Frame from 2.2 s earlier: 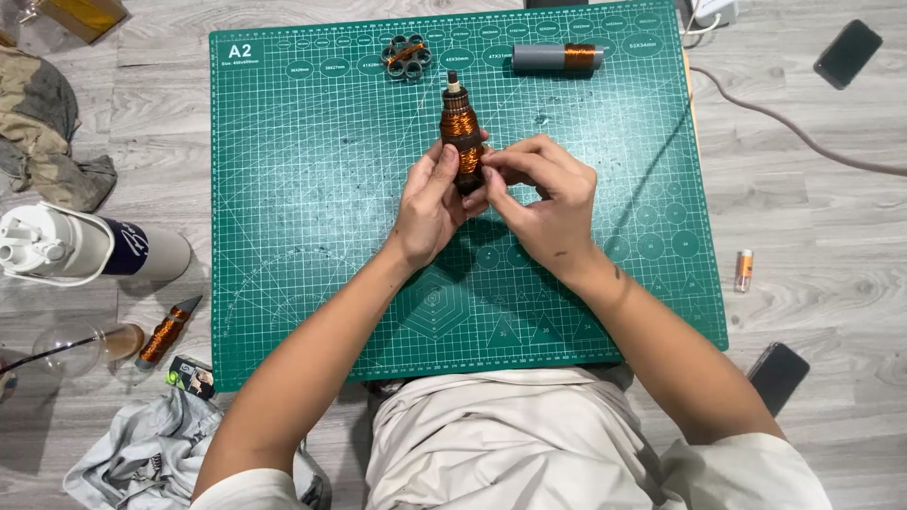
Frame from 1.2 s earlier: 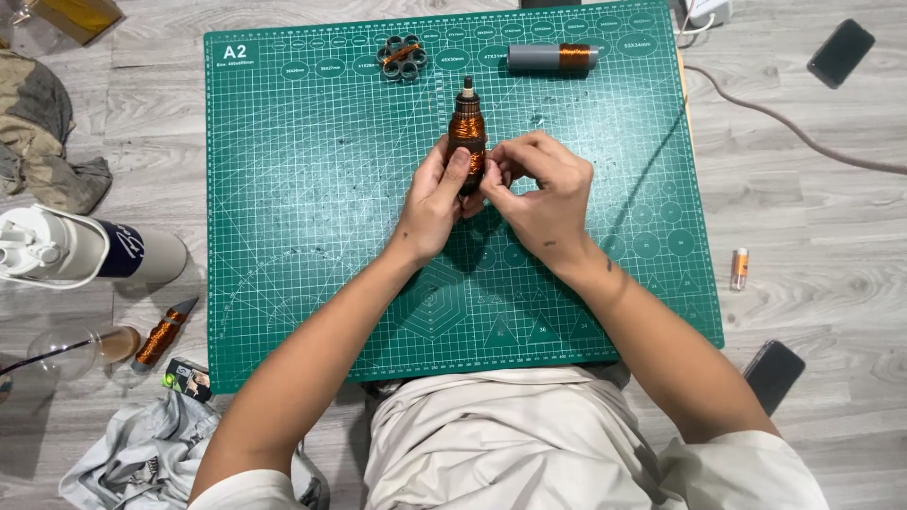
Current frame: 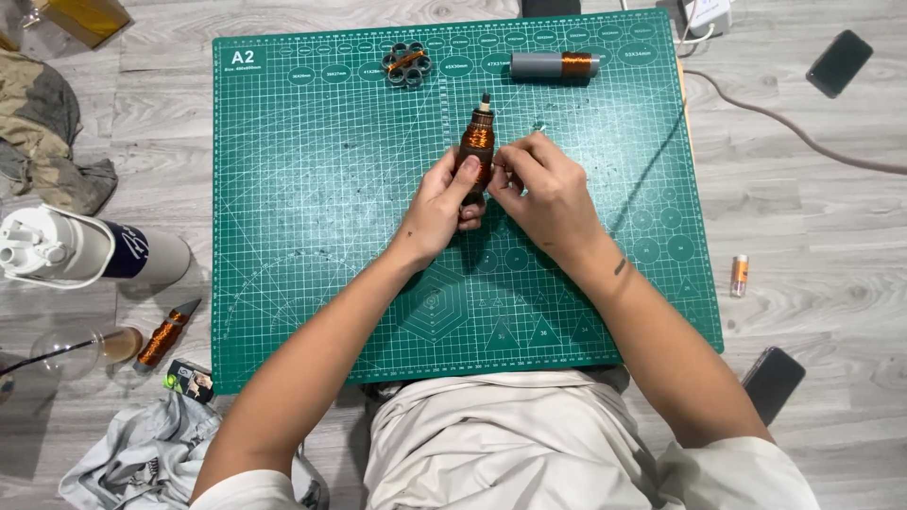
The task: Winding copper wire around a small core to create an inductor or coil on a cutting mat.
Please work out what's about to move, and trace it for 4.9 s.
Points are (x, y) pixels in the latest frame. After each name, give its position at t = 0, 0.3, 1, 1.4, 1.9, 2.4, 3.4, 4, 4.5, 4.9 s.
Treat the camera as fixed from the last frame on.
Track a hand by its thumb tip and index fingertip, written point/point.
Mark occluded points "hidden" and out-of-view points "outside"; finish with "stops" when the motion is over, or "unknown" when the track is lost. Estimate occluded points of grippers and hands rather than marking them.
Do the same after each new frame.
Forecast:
dark tapered core wound with copper wire: (476, 149) (473, 147) (473, 148) (473, 147) (470, 144) (465, 143) (474, 148) (476, 149) (466, 144) (459, 138)
left hand: (472, 157)/(489, 164) (470, 157)/(488, 159) (472, 161)/(493, 151) (472, 163)/(492, 154) (468, 158)/(488, 149) (461, 153)/(484, 144) (474, 159)/(493, 157) (471, 158)/(494, 160) (455, 147)/(488, 148) (454, 142)/(479, 140)

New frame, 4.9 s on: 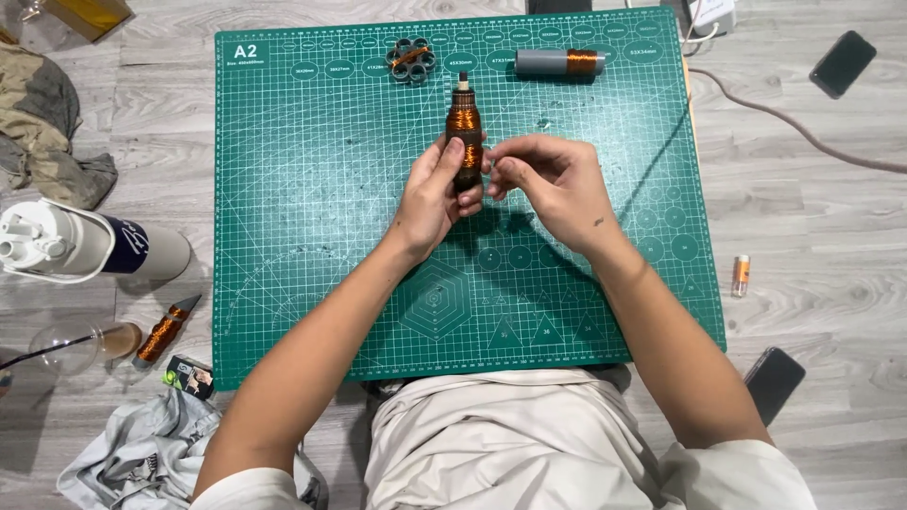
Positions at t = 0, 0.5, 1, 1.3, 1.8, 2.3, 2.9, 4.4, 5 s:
dark tapered core wound with copper wire: (463, 135) (469, 139) (453, 131) (457, 133) (477, 143) (479, 144) (471, 140) (466, 134) (474, 138)
left hand: (458, 139)/(484, 137) (465, 144)/(489, 149) (449, 139)/(476, 135) (450, 137)/(476, 135) (475, 148)/(495, 159) (477, 151)/(494, 161) (465, 147)/(479, 158) (457, 149)/(485, 133) (469, 156)/(492, 145)
right hand: (498, 159)/(487, 154) (502, 158)/(489, 159) (509, 153)/(492, 148) (494, 170)/(485, 167) (498, 168)/(489, 166) (499, 163)/(490, 164) (521, 149)/(513, 139) (508, 152)/(501, 145) (514, 162)/(497, 154)

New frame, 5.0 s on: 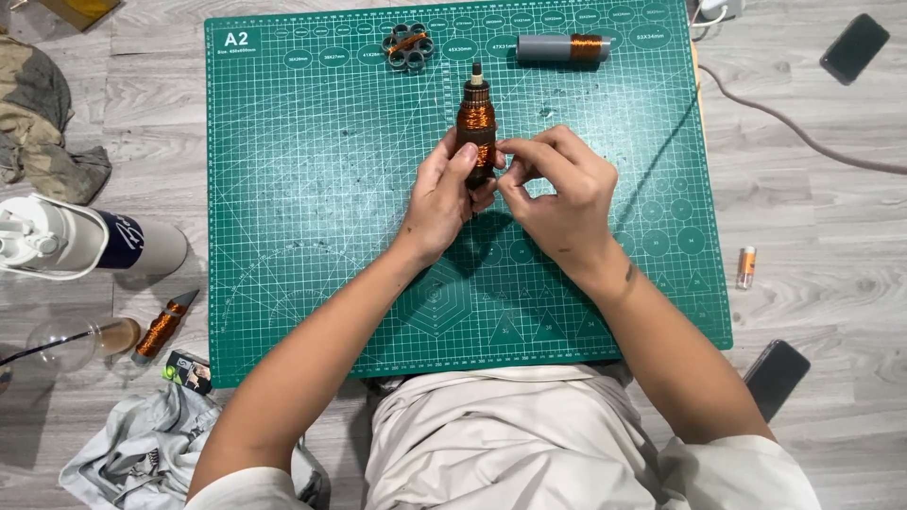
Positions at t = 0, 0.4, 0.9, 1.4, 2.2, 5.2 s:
left hand: (471, 147)/(495, 135) (473, 150)/(495, 128) (476, 150)/(492, 129) (479, 155)/(493, 133) (481, 154)/(492, 129) (467, 132)/(481, 123)
right hand: (518, 154)/(501, 145) (511, 154)/(500, 150) (506, 153)/(504, 152) (503, 158)/(504, 158) (498, 162)/(498, 159) unknown

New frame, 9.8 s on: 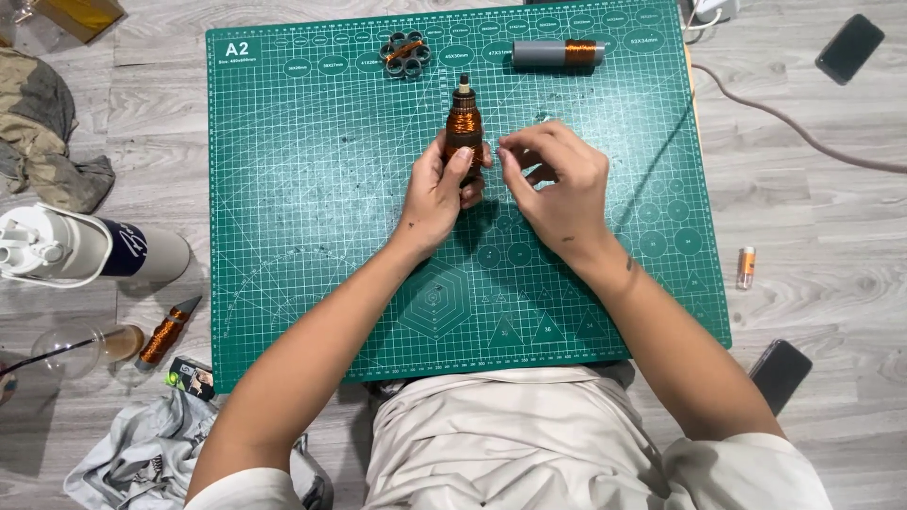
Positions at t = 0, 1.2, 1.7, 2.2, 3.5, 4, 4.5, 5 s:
dark tapered core wound with copper wire: (463, 133) (468, 136) (470, 137) (475, 139) stops
left hand: (467, 146)/(483, 137) (472, 152)/(487, 139) (473, 153)/(489, 143) (476, 152)/(494, 150) (478, 155)/(493, 160) stops

